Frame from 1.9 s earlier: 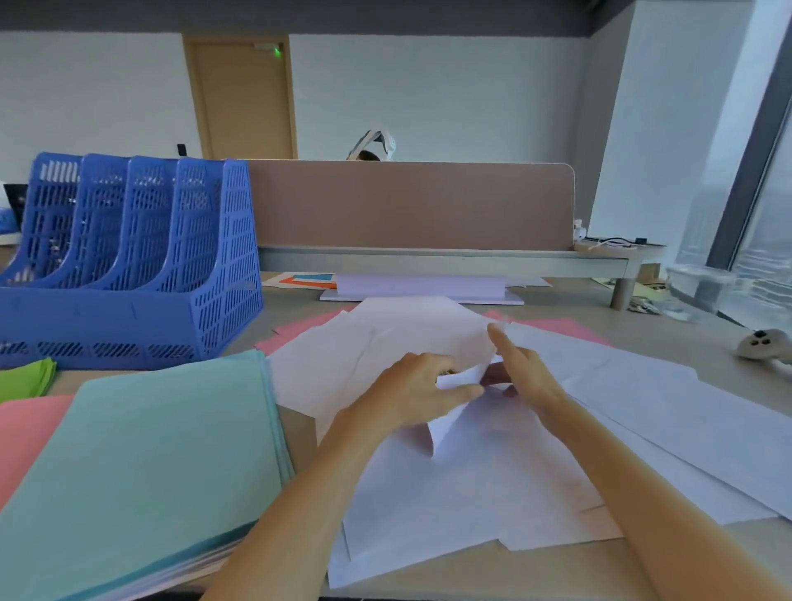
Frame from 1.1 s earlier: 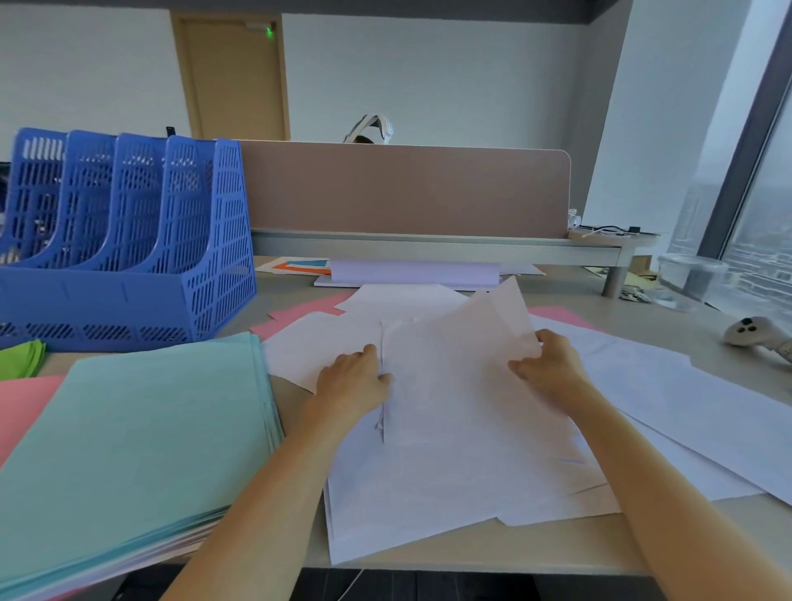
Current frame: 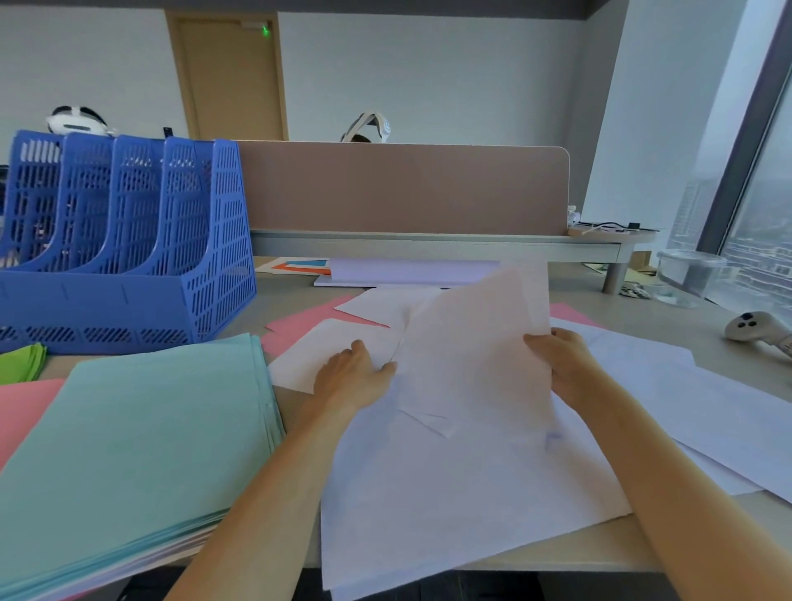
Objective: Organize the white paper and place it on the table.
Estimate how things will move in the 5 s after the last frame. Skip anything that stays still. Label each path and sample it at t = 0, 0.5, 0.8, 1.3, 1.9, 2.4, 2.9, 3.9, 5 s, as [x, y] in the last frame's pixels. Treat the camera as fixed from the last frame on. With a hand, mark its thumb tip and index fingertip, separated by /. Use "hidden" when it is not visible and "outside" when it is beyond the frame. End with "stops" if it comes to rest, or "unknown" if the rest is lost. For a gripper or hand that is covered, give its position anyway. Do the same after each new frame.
white paper sheets: [468, 397] [495, 361] [486, 360] [477, 369] [470, 369] [460, 343] [458, 388] [465, 231] [463, 297]
left hand: [390, 360]/[358, 350] [436, 415]/[401, 349] [423, 391]/[394, 352] [421, 408]/[403, 381] [400, 373]/[383, 370] [390, 308]/[385, 304] [393, 332]/[374, 344] [385, 276]/[387, 265] [400, 319]/[400, 302]
right hand: [527, 346]/[524, 345] [564, 314]/[573, 298] [560, 320]/[565, 317] [552, 339]/[551, 333] [554, 339]/[551, 336] [539, 330]/[538, 330] [522, 357]/[516, 340] [520, 279]/[531, 251] [514, 330]/[507, 317]

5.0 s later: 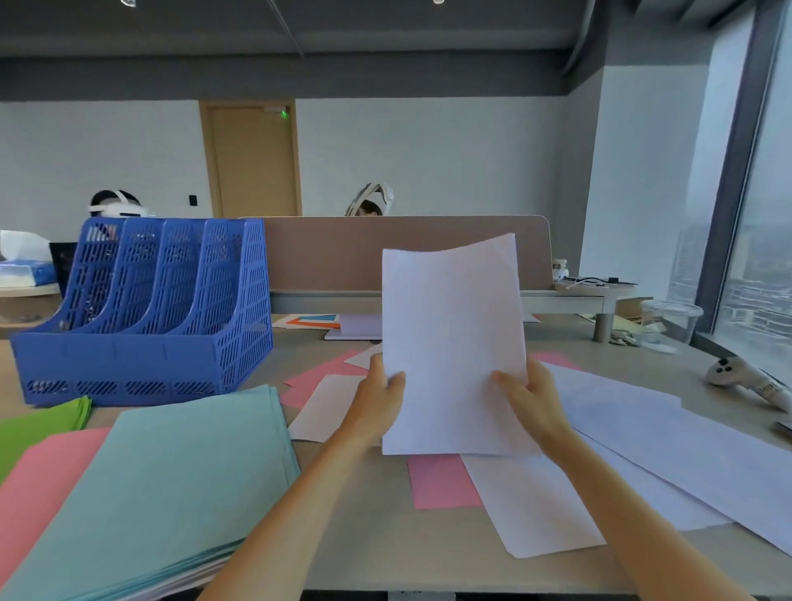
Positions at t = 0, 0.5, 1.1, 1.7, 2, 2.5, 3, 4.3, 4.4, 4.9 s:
white paper sheets: [454, 349] [441, 350] [144, 416] [147, 475] [151, 472] [138, 459] [136, 423] [212, 475] [207, 484] [134, 439]
teal paper stack: [167, 486] [167, 486] [167, 486] [226, 490] [224, 485] [224, 480] [270, 405] [306, 380] [285, 390] [215, 457]
left hand: [401, 370]/[400, 355] [373, 375]/[380, 360] [8, 478]/[47, 435] [11, 516]/[57, 472] [14, 513]/[58, 470] outside/[42, 458] [9, 478]/[45, 449] [103, 491]/[85, 474] [99, 488]/[58, 463] [66, 520]/[97, 508]
right hand: [500, 378]/[494, 367] [491, 377]/[481, 372] [281, 406]/[292, 427] [268, 451]/[292, 413] [258, 433]/[269, 406] [269, 458]/[274, 457] [344, 409]/[337, 400] [389, 397]/[380, 389] [371, 403]/[361, 392] [306, 453]/[299, 442]

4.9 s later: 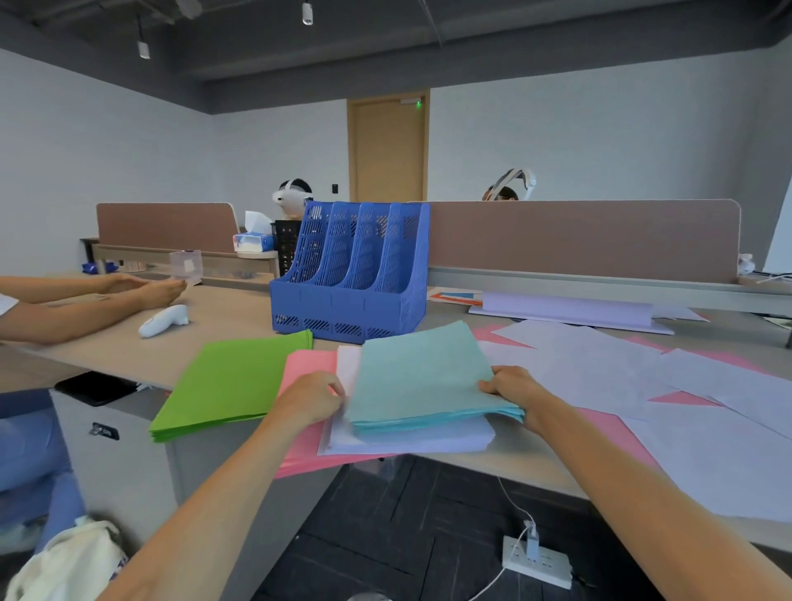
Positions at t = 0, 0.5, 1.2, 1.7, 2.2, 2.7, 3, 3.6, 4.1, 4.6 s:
white paper sheets: [643, 384] [643, 384] [704, 390] [714, 392] [723, 402] [714, 398] [706, 390] [682, 393] [670, 387] [667, 369]
left hand: [332, 399]/[345, 396] [362, 366]/[370, 363] [602, 405]/[557, 383] [589, 395]/[576, 363] [580, 377]/[543, 355] [597, 370]/[571, 348] [596, 380]/[563, 347] [570, 358]/[542, 355] [590, 365]/[577, 348] [578, 319]/[616, 358]
right hand: [482, 391]/[474, 383] [508, 385]/[504, 382] [617, 400]/[612, 399] [653, 385]/[659, 404] [696, 399]/[709, 398] [731, 398]/[733, 418] [714, 384]/[707, 382] [667, 383]/[659, 394] [661, 377]/[659, 389] [727, 377]/[718, 378]

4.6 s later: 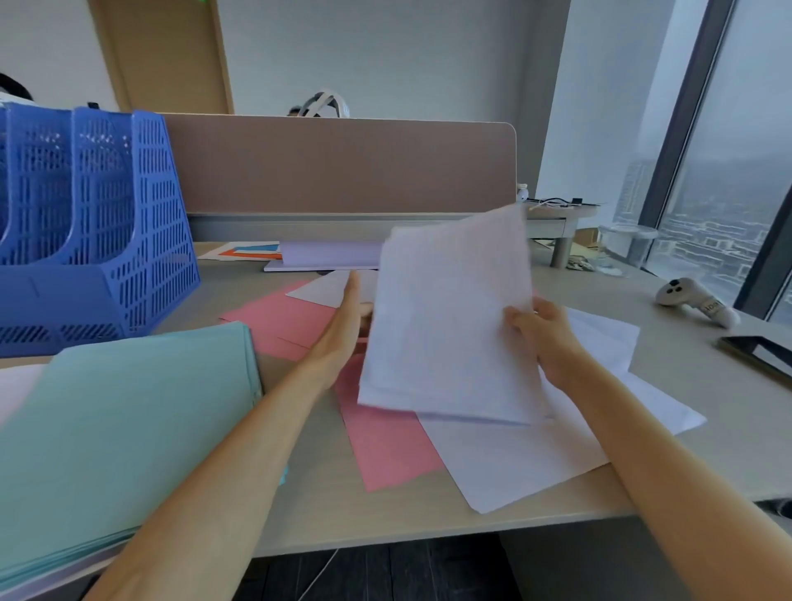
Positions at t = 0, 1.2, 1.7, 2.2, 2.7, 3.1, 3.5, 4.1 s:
white paper sheets: [452, 325] [465, 357] [453, 357] [422, 343] [430, 347] [437, 309] [479, 324] [511, 288]
left hand: [358, 274]/[406, 315] [385, 338]/[384, 354] [386, 346]/[384, 344] [365, 340]/[367, 340] [390, 353]/[395, 342] [394, 331]/[385, 302] [398, 325]/[388, 343] [402, 331]/[395, 292]
right hand: [509, 314]/[502, 317] [525, 341]/[533, 333] [538, 330]/[543, 359] [517, 332]/[504, 330] [500, 333]/[488, 345] [498, 304]/[521, 305] [529, 329]/[526, 326] [552, 315]/[552, 322]

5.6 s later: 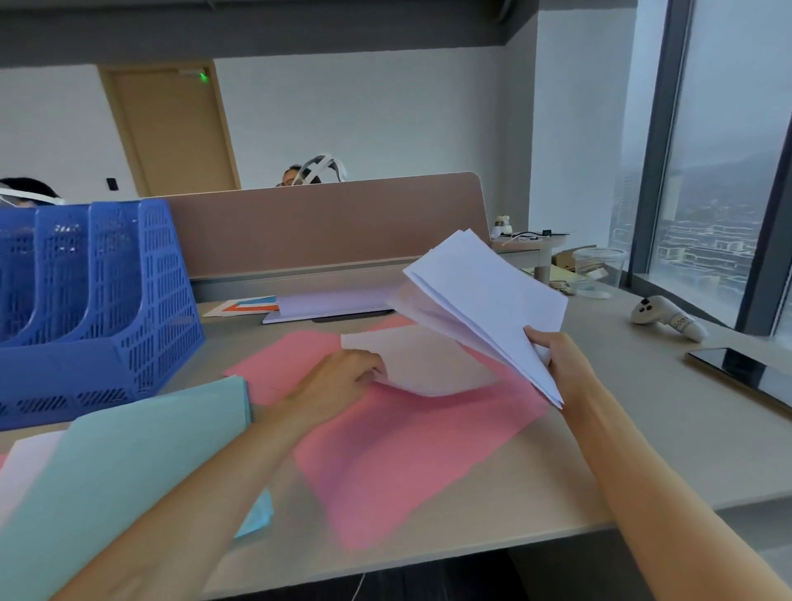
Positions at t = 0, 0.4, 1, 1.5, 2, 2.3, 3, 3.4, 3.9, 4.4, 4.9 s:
white paper sheets: [483, 310] [457, 355] [415, 387] [409, 388] [405, 368] [384, 252] [414, 311] [340, 300] [36, 487] [52, 508] [70, 501]
teal paper stack: [124, 477] [124, 477] [124, 477] [124, 477] [124, 477] [124, 477] [124, 477] [124, 477] [124, 477] [240, 456] [226, 447]
left hand: [361, 372]/[382, 372] [312, 383]/[338, 368] [359, 404]/[366, 383] [366, 405]/[369, 388] [368, 400]/[363, 374] [341, 270]/[333, 264] [350, 312]/[345, 312] [256, 332]/[265, 333] outside outside outside
right hand: [521, 329]/[508, 332] [509, 359]/[507, 356] [453, 368]/[456, 358] [456, 363]/[456, 358] [443, 338]/[433, 314] [441, 255]/[450, 226] [464, 323]/[467, 307] [409, 314]/[409, 312] [201, 403]/[196, 410] [231, 418]/[231, 409] [213, 423]/[212, 424]

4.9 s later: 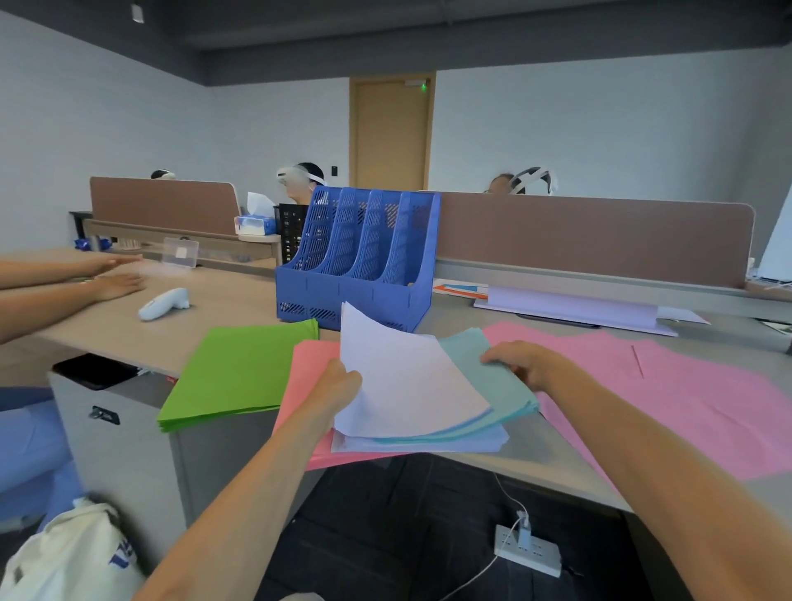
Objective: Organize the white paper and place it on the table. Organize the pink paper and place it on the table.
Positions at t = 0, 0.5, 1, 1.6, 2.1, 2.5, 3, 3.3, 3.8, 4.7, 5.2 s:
white paper sheets: [402, 382] [399, 371] [418, 390] [367, 367] [367, 367] [367, 367] [367, 367] [367, 367] hidden hidden hidden
teal paper stack: [483, 387] [544, 337] [536, 329] [469, 359] [439, 386] stops
loose pink paper sheets: [650, 399] [650, 399] [650, 399] [650, 399] [650, 399] [650, 399] [650, 399] [660, 391] [672, 403] [686, 408] [690, 401]
left hand: [353, 382]/[355, 372] [347, 373]/[354, 367] [373, 381]/[369, 375] [354, 382]/[343, 376] [341, 393]/[340, 381] [414, 354]/[409, 353] [553, 368]/[533, 361] [584, 378]/[553, 370] [592, 374]/[576, 361] [599, 377]/[575, 349] [645, 415]/[609, 375]
right hand: [483, 366]/[481, 367] [593, 332]/[588, 331] [585, 335]/[578, 335] [517, 355]/[507, 353] [488, 379]/[480, 377] [540, 370]/[531, 370] [646, 384]/[644, 378] [664, 397]/[677, 387] [670, 401]/[678, 385] [682, 401]/[696, 380] [683, 398]/[707, 381]

